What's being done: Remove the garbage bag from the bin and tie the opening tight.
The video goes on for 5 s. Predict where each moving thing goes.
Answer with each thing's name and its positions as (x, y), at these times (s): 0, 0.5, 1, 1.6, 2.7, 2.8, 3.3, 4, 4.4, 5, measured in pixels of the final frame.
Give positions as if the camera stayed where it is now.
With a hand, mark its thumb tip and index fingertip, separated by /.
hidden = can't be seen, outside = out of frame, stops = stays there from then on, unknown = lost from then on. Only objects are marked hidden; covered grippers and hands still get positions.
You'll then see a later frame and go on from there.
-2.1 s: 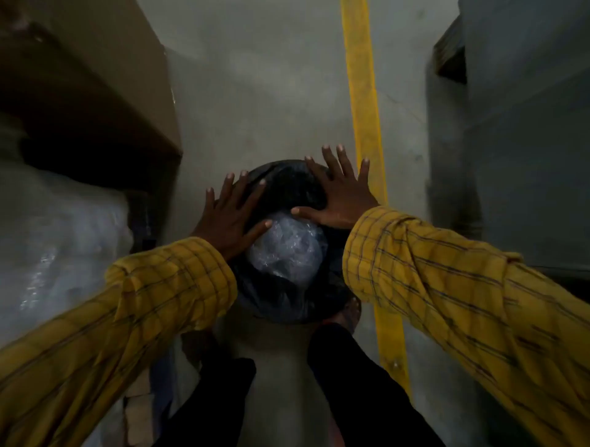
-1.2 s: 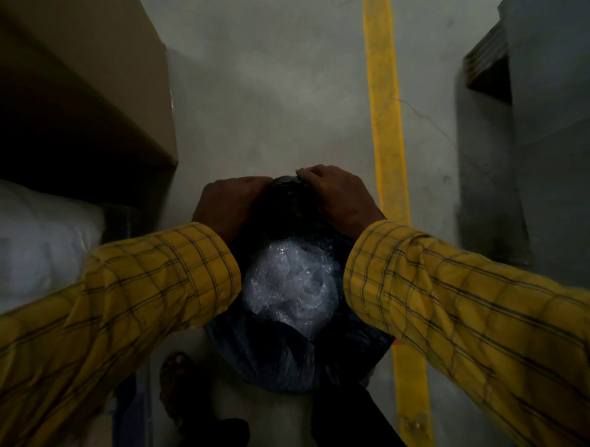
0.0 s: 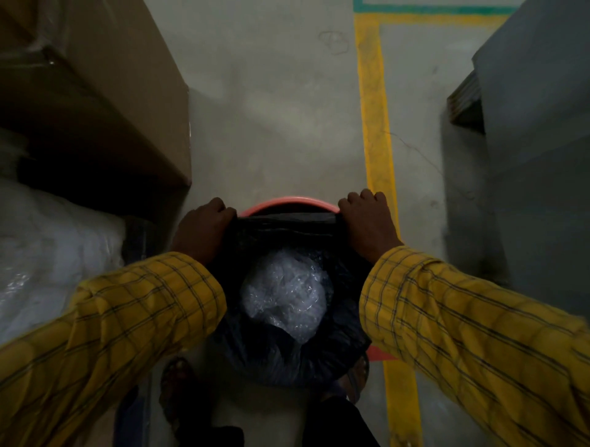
filled black garbage bag: (289, 297) (296, 305) (284, 317) (284, 335) (293, 315) (288, 314) (286, 289) (281, 275) (283, 284) (298, 281)
left hand: (233, 236)/(229, 225) (227, 251)/(227, 232) (189, 318)/(199, 276) (251, 377)/(259, 389) (272, 391)/(264, 390) (261, 421)/(267, 395) (251, 324)/(255, 274) (278, 273)/(270, 280) (226, 296)/(241, 310) (244, 242)/(252, 209)
right hand: (354, 226)/(352, 218) (358, 240)/(353, 226) (382, 347)/(382, 289) (279, 387)/(289, 356) (303, 316)/(269, 340) (287, 316)/(266, 332) (278, 292)/(281, 274) (290, 291)/(264, 318) (283, 304)/(279, 308) (296, 294)/(305, 296)

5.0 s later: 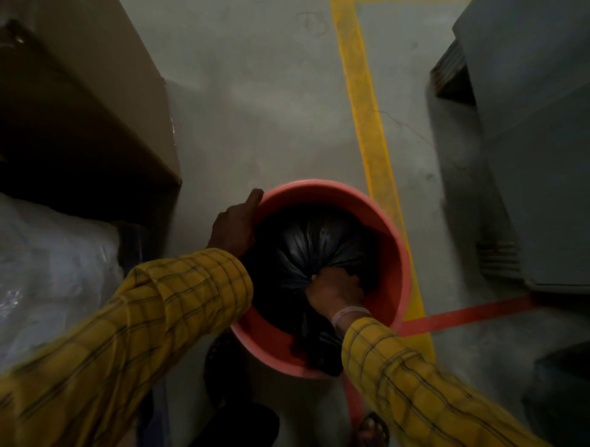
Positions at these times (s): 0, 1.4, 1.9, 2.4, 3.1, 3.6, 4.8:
filled black garbage bag: (315, 265) (317, 272) (349, 282) (584, 264) (555, 394) (586, 403) (540, 392)
left hand: (255, 230)/(260, 194) (255, 230)/(249, 201) (234, 208)/(233, 200) (417, 180)/(393, 190) (587, 391)/outside (581, 416)/(585, 414) (552, 426)/(551, 408)
right hand: (317, 278)/(325, 280) (331, 259)/(340, 274) (381, 230)/(391, 267) outside (566, 388)/(556, 384) outside (572, 415)/(567, 425)

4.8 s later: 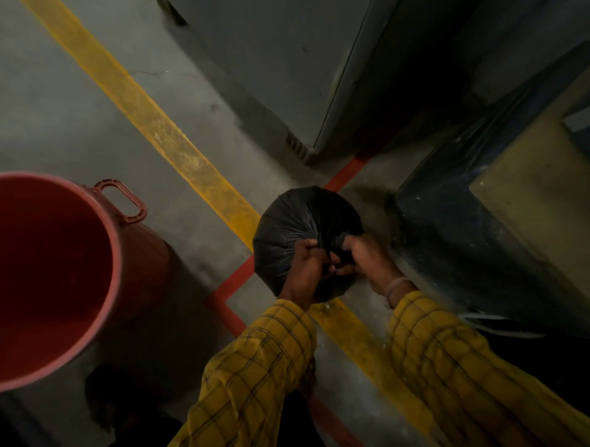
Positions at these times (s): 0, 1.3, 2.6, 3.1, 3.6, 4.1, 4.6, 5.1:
filled black garbage bag: (308, 241) (288, 249) (272, 260) (271, 257) (274, 249) (281, 254) (282, 253) (300, 251)
left hand: (326, 263)/(321, 248) (296, 258)/(287, 232) (288, 257)/(291, 256) (283, 251)/(291, 237) (289, 243)/(295, 244) (295, 250)/(308, 251) (303, 262)/(300, 242) (300, 267)/(300, 246)
right hand: (341, 242)/(337, 254) (304, 253)/(308, 250) (301, 261)/(302, 252) (300, 251)/(291, 245) (300, 245)/(303, 237) (296, 256)/(304, 252) (306, 245)/(314, 247) (313, 253)/(314, 245)

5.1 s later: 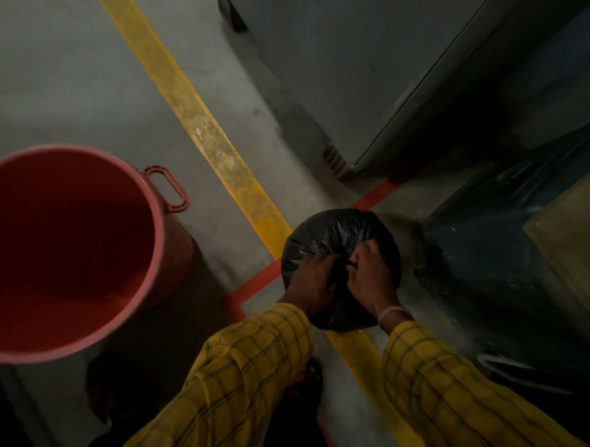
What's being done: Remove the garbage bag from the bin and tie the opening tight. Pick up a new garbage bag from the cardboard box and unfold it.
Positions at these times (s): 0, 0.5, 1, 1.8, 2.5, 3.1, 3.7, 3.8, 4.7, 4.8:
filled black garbage bag: (341, 265) (326, 280) (326, 280) hidden hidden hidden hidden hidden hidden hidden
left hand: (336, 282)/(335, 260) (261, 256)/(263, 195) outside unknown
right hand: (350, 269)/(352, 262) (256, 251)/(268, 174) unknown

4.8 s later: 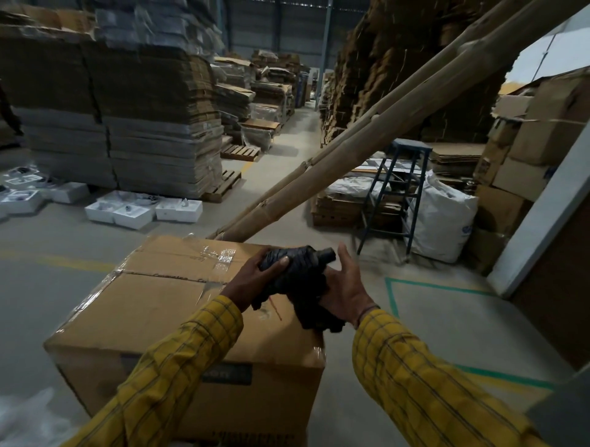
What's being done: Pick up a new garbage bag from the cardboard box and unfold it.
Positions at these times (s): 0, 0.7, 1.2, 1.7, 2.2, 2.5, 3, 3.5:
empty black garbage bag: (313, 304) (320, 320) (333, 286) (325, 266) (349, 320) (361, 325) (363, 304) (452, 321)
roll of black garbage bags: (293, 267) (293, 265) (284, 270) (284, 239) (289, 251) (238, 268) (212, 300) (212, 300)
left hand: (290, 262)/(286, 257) (287, 253)/(289, 258) (296, 284)/(290, 257) (299, 234)/(298, 234) (282, 241)/(283, 238) (237, 278)/(227, 267) (278, 280)/(252, 259) (485, 244)/(472, 226)
right hand: (337, 242)/(302, 262) (322, 243)/(312, 252) (358, 221)/(330, 227) (355, 236)/(321, 248) (372, 205)/(362, 211) (393, 215)/(363, 220) (390, 237)/(378, 231) (467, 275)/(456, 262)

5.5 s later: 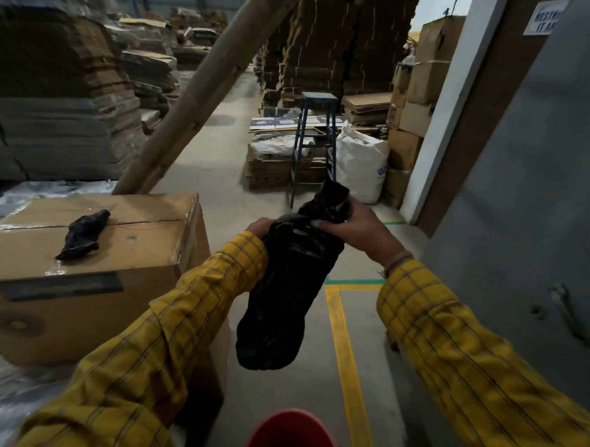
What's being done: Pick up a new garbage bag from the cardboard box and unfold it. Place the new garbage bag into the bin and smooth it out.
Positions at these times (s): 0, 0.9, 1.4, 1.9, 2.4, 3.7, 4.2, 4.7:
empty black garbage bag: (288, 281) (302, 276) (284, 281) (290, 279) (283, 359) hidden outside outside
left hand: (283, 227)/(281, 233) (258, 250)/(262, 234) (228, 251)/(240, 237) (254, 253)/(256, 241) (214, 321)/(225, 314) unknown
right hand: (320, 213)/(324, 200) (335, 237)/(349, 209) (362, 256)/(358, 256) (329, 275)/(335, 271) (355, 309)/(346, 303) unknown

